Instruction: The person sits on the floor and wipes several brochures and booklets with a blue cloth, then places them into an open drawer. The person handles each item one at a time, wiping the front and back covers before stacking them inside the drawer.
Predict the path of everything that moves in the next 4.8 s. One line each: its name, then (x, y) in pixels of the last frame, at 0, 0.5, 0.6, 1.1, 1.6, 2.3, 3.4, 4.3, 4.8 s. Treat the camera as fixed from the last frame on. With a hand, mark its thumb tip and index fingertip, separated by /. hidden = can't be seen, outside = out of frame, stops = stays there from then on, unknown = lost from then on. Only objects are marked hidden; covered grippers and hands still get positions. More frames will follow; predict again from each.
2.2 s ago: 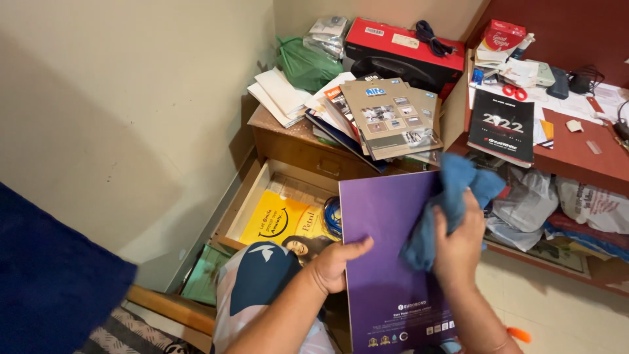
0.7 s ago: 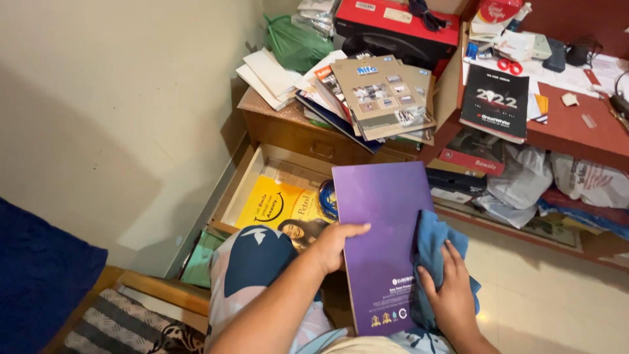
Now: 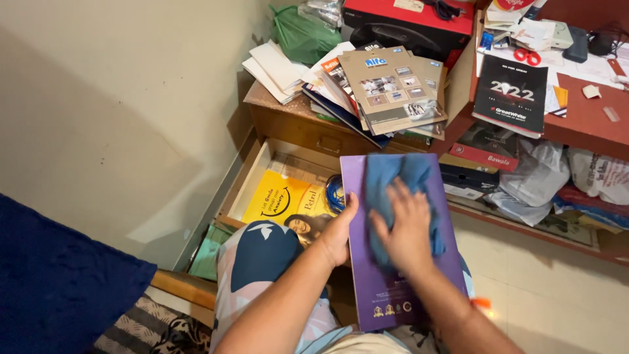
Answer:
purple booklet: (403, 241) (406, 241) (404, 242) (410, 232) (387, 202) (383, 217) (375, 256) (389, 260) (374, 267)
blue cloth: (401, 202) (383, 195) (384, 211) (386, 213) (434, 202) (429, 212) (523, 227) (354, 199) (324, 262)
left hand: (351, 196)/(379, 203) (338, 192)/(377, 198) (336, 188)/(380, 198) (340, 191)/(382, 194) (335, 192)/(367, 190) (320, 188)/(364, 188) (305, 180)/(327, 175) (291, 189)/(314, 181) (305, 188)/(330, 182)
right hand: (373, 215)/(391, 188) (354, 214)/(366, 185) (354, 230)/(370, 196) (374, 252)/(381, 204) (415, 208)/(426, 163) (414, 224)/(427, 178) (512, 230)/(511, 198) (317, 213)/(335, 179) (316, 303)/(312, 256)

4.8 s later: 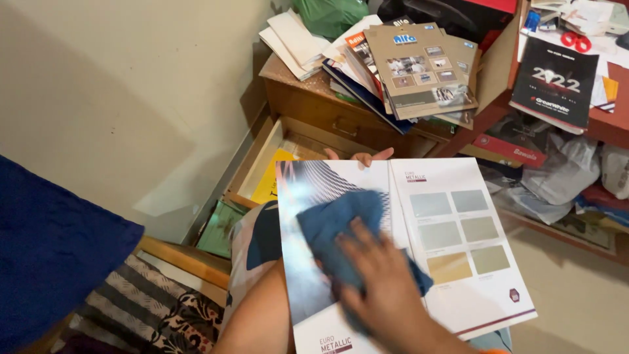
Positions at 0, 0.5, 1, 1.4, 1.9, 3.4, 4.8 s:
purple booklet: (401, 254) (407, 260) (403, 264) (367, 229) (345, 222) (373, 248) (350, 250)
blue cloth: (354, 246) (456, 353) (542, 310) (530, 306) (527, 277) (541, 280) (519, 327)
left hand: (335, 166)/(361, 161) (322, 170)/(347, 163) (326, 173)/(350, 164) (312, 144)/(337, 134) (312, 130)/(338, 123) (431, 143)/(408, 109) (399, 251)/(349, 195)
right hand: (342, 287)/(342, 238) outside (546, 296)/(535, 267) (510, 277)/(500, 252) (524, 249)/(521, 228) (520, 237)/(511, 218) (462, 282)/(452, 258)

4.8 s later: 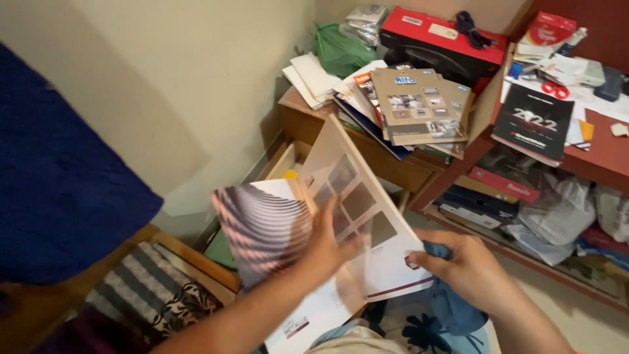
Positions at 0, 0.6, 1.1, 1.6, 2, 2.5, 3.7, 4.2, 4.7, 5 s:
purple booklet: (329, 234) (221, 235) (253, 230) (279, 237) (249, 164) (320, 133) (292, 162) (296, 160) (302, 161) (304, 169)
blue cloth: (452, 295) (340, 288) (338, 290) (270, 221) (356, 210) (381, 201) (332, 208) (326, 214) (347, 242) (347, 242)
left hand: (368, 239)/(333, 195) (249, 292)/(249, 264) (249, 255)/(241, 243) (257, 244)/(261, 223) (235, 191)/(224, 166) (308, 146)/(294, 141) (340, 194)/(337, 191) (343, 198)/(335, 191) (344, 194)/(336, 192) (336, 192)/(334, 186)
right hand: (410, 258)/(407, 243) (281, 310)/(273, 276) (282, 324)/(269, 291) (250, 260)/(242, 227) (351, 186)/(347, 178) (369, 189)/(375, 175) (327, 201)/(336, 185) (325, 208)/(331, 198) (345, 210)/(346, 211) (343, 212)/(342, 206)

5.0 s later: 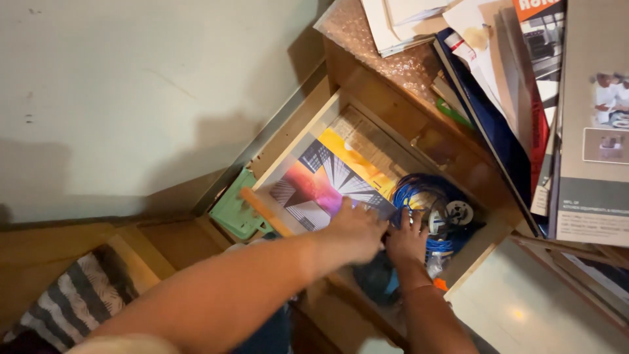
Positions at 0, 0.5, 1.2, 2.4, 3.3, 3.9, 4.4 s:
purple booklet: (329, 195) (328, 192) (331, 194) (335, 209) stops
blue cloth: (375, 277) (375, 277) (375, 277) (375, 277) (375, 277) (375, 277) (393, 297)
left hand: (379, 248)/(379, 226) (377, 211)/(386, 196) (370, 208)/(381, 195) (410, 212)/(408, 206) (517, 301)/(527, 278) (503, 261)/(506, 243) (482, 244)/(477, 219)
right hand: (386, 238)/(388, 223) (395, 234)/(392, 220) (400, 228)/(399, 212) (402, 213)/(409, 196) (609, 234)/(575, 226) (597, 231)/(576, 245) (388, 266)/(394, 271)

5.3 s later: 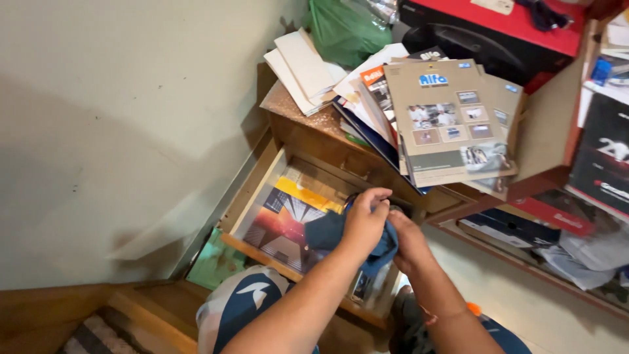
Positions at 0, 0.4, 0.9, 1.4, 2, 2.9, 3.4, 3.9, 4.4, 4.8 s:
blue cloth: (356, 236) (396, 224) (397, 217) (351, 271) (408, 181) (496, 167) (405, 177) (489, 182) (483, 180) (488, 177)
tan Alfa brochure: (447, 122) (447, 122) (446, 122) (399, 152) (430, 165) (384, 121) (423, 148) (454, 211) (462, 226) (436, 183)
left hand: (387, 203)/(388, 193) (391, 202)/(391, 192) (381, 184)/(392, 182) (370, 188)/(367, 174) (379, 207)/(384, 179) (338, 173)/(336, 150) (365, 202)/(373, 179) (397, 231)/(410, 207) (397, 237)/(406, 213) (380, 211)/(386, 187)
right hand: (388, 215)/(379, 214) (429, 180)/(412, 183) (433, 177)/(425, 183) (361, 225)/(353, 230) (426, 178)/(436, 160) (535, 166)/(572, 139) (383, 205)/(394, 161) (481, 157)/(509, 132) (474, 164)/(497, 135) (488, 155)/(504, 133)

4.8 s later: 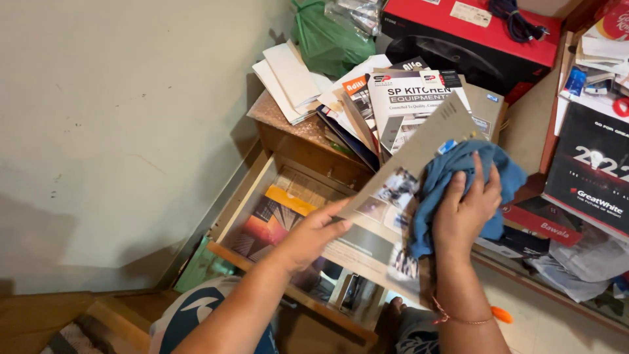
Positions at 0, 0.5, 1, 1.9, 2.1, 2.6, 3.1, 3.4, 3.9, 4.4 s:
blue cloth: (466, 192) (377, 191) (398, 197) (388, 216) (392, 219) (405, 215) (411, 212) (481, 198) (358, 226) (364, 224)
tan Alfa brochure: (413, 197) (371, 140) (393, 158) (331, 151) (334, 151) (364, 148) (353, 171) (330, 173) (350, 184) (361, 188)
left hand: (349, 225)/(358, 201) (323, 189)/(326, 163) (360, 216)/(366, 218) (315, 180)/(321, 164) (304, 174)/(322, 172) (297, 173)/(304, 163) (316, 181)/(319, 168) (301, 173)/(305, 163) (306, 181)/(346, 190) (315, 188)/(355, 194)
right hand: (455, 172)/(471, 151) (358, 232)/(347, 192) (381, 214)/(377, 188) (375, 230)/(389, 215) (388, 222)/(407, 193) (411, 199)/(420, 181) (426, 195)/(420, 186) (494, 192)/(493, 176) (311, 252)/(318, 207) (320, 242)/(338, 199)

